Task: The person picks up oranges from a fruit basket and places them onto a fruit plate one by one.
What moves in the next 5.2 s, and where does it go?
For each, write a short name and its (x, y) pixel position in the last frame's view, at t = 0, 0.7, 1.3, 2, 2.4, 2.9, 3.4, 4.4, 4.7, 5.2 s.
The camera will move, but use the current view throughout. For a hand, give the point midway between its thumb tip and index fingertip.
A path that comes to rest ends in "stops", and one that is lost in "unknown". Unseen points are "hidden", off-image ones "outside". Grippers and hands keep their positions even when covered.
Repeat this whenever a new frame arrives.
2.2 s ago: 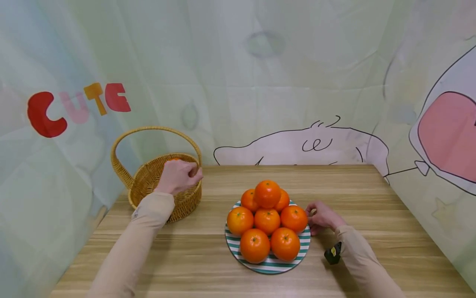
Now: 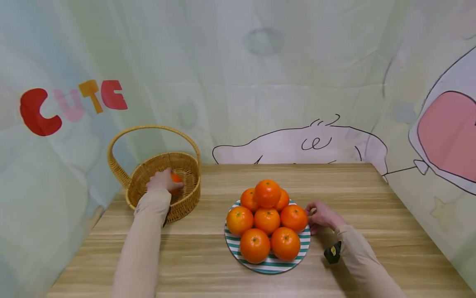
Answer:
orange: (173, 180) (175, 178) (192, 180) (212, 188) (219, 192) (234, 196) (242, 200) (259, 208) (266, 215) (269, 220)
left hand: (171, 177) (174, 174) (192, 174) (206, 184) (216, 188) (233, 194) (238, 198) (261, 212) (265, 217) (269, 221)

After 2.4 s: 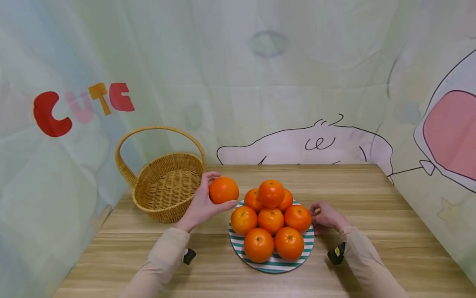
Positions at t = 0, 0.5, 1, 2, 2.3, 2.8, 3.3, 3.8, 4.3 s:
orange: (223, 191) (237, 195) (245, 199) (262, 207) (269, 214) (272, 219) (275, 222) (276, 223) hidden
left hand: (220, 188) (237, 193) (242, 198) (264, 211) (269, 216) (273, 221) (275, 224) (276, 225) unknown

